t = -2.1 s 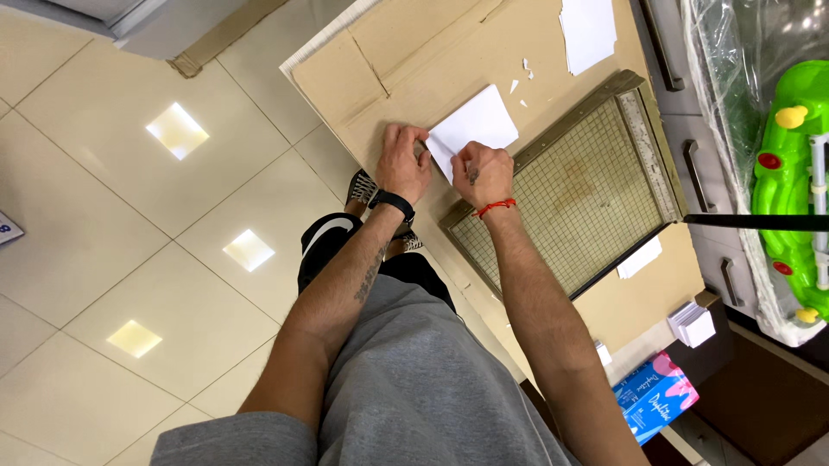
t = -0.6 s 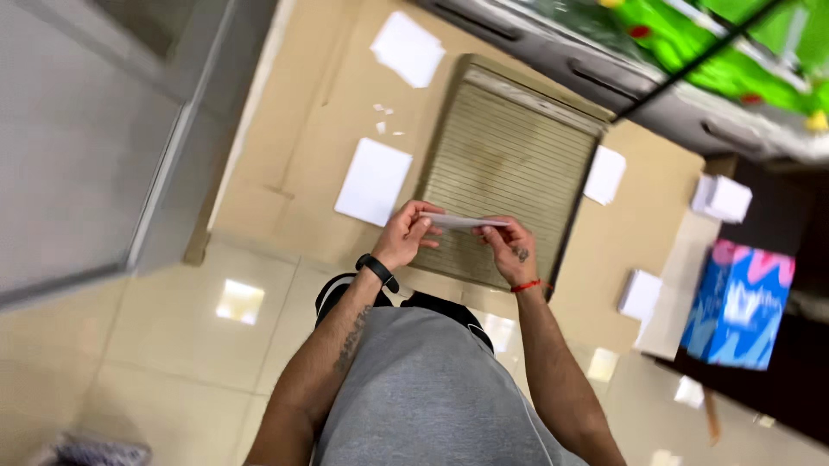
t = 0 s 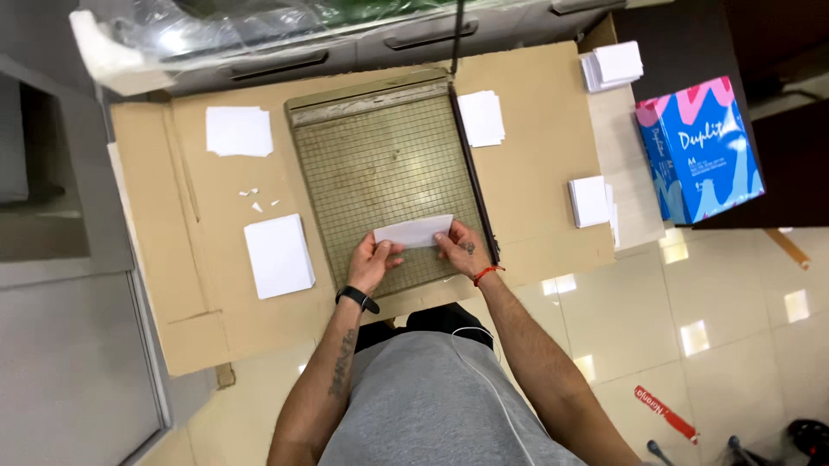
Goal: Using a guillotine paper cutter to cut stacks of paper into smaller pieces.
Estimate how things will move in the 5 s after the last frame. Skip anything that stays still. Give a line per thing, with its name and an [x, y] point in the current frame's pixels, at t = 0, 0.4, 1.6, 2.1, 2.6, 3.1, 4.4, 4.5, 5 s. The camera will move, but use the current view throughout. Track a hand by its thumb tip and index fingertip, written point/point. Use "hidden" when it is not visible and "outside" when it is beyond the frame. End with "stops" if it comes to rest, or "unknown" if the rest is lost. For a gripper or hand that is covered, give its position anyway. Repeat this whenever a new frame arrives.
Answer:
thin batch of white paper sheets: [413, 233] [423, 229] [457, 117] [459, 117] [457, 117] [455, 117] [452, 118] [453, 116] [461, 110]
left hand: [387, 241]/[392, 233] [394, 239]/[396, 256] [447, 125]/[429, 101] [447, 124]/[430, 99] [425, 137]/[428, 102] [426, 143]/[427, 101] [433, 136]/[437, 103] [433, 136]/[438, 104] [445, 127]/[445, 97]
right hand: [434, 234]/[435, 228] [451, 229]/[453, 229] [483, 124]/[486, 131] [485, 124]/[486, 129] [477, 127]/[481, 132] [473, 129]/[477, 135] [469, 128]/[477, 137] [473, 125]/[480, 136] [506, 3]/outside

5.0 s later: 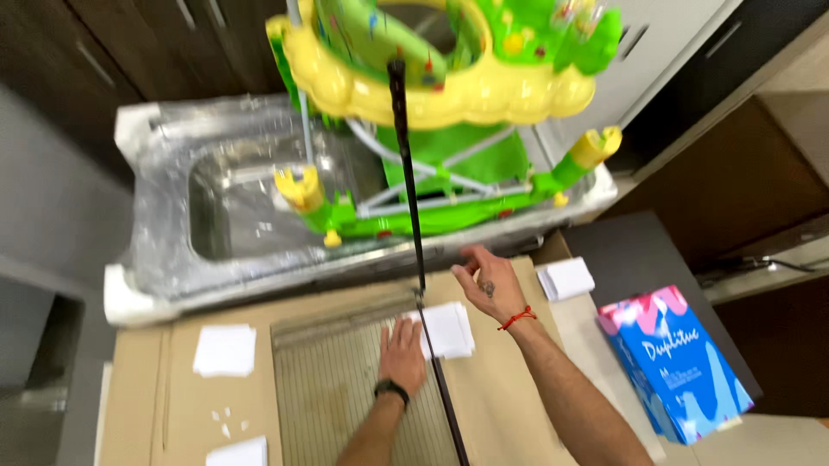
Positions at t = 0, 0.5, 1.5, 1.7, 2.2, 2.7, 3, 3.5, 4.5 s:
thin batch of white paper sheets: [434, 331] [427, 338] [441, 329] [443, 333] [443, 331] [436, 332] [432, 338] [416, 335] [460, 331]
black guillotine blade arm: [409, 181] [392, 200] [451, 400] [450, 398] [455, 396] [440, 275] [402, 201] [405, 240] [405, 240]
left hand: [419, 348]/[419, 319] [422, 352]/[418, 322] [426, 349]/[419, 319] [425, 352]/[419, 323] [424, 349]/[418, 319] [424, 351]/[418, 320] [424, 353]/[415, 324] [396, 354]/[395, 326] [457, 346]/[453, 308]
right hand: [455, 270]/[460, 256] [378, 132]/[388, 72] outside outside outside [437, 250]/[466, 225] [396, 137]/[390, 72] [416, 272]/[420, 257] [515, 431]/[517, 433]

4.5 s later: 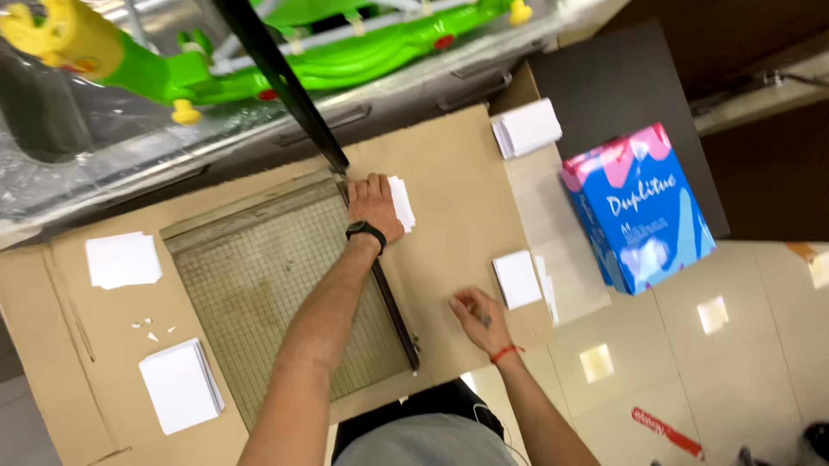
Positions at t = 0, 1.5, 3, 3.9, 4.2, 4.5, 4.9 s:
thin batch of white paper sheets: [394, 205] [270, 358] [281, 345] [278, 349] [280, 348] [275, 343] [287, 359]
left hand: [391, 221]/[383, 179] [253, 367]/[253, 350] [273, 355]/[282, 338] [269, 356]/[280, 344] [268, 355]/[279, 343] [267, 352]/[276, 340] [279, 368]/[284, 363]
right hand: [450, 300]/[455, 300] [283, 357]/[279, 339] [292, 345]/[282, 337] [284, 350]/[273, 348] [290, 343]/[280, 340] [283, 344]/[280, 340] [300, 363]/[312, 366]

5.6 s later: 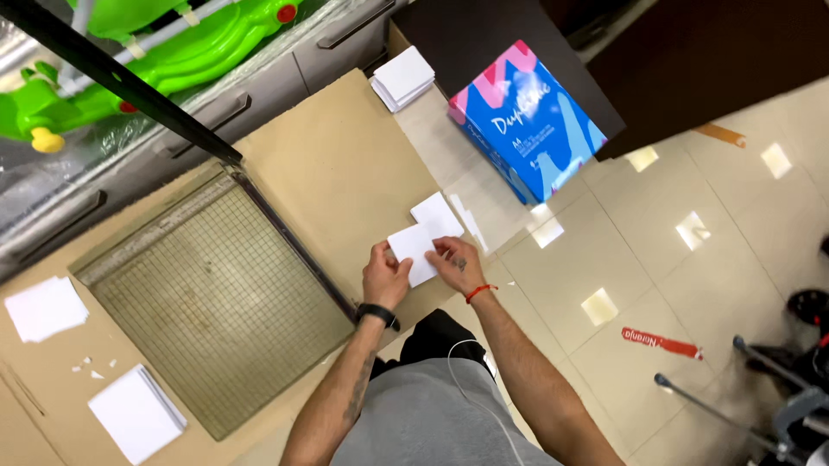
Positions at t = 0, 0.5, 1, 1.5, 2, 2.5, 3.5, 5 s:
thin batch of white paper sheets: [414, 252] [433, 221] [432, 216] [441, 219] [479, 256] [485, 264] [248, 336] [228, 337]
left hand: [409, 259]/[392, 245] [431, 228]/[401, 210] [432, 229]/[411, 223] [440, 224]/[418, 196] [475, 263]/[461, 241] [479, 271]/[462, 251] [235, 354]/[223, 337] [205, 335]/[215, 327]
right hand: [425, 254]/[428, 246] [445, 225]/[450, 214] [443, 218]/[446, 210] [465, 232]/[471, 225] [482, 282]/[480, 279] [487, 277]/[490, 275] [263, 332]/[250, 317] [234, 324]/[237, 315]

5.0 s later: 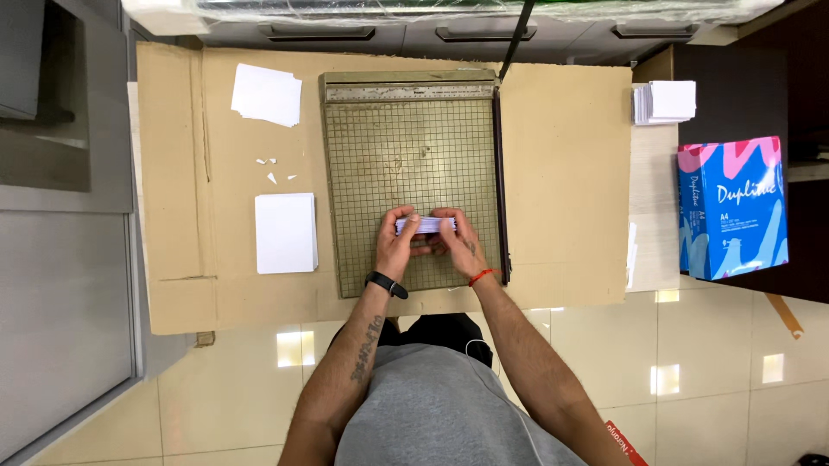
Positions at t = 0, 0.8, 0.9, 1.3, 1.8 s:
left hand: [415, 212]/[413, 210] [409, 231]/[413, 213] [408, 231]/[412, 212] [410, 234]/[412, 215] [426, 235]/[426, 216]
right hand: [443, 219]/[437, 212] [433, 228]/[432, 209] [431, 228]/[429, 210] [435, 231]/[435, 213] [435, 235]/[436, 210]

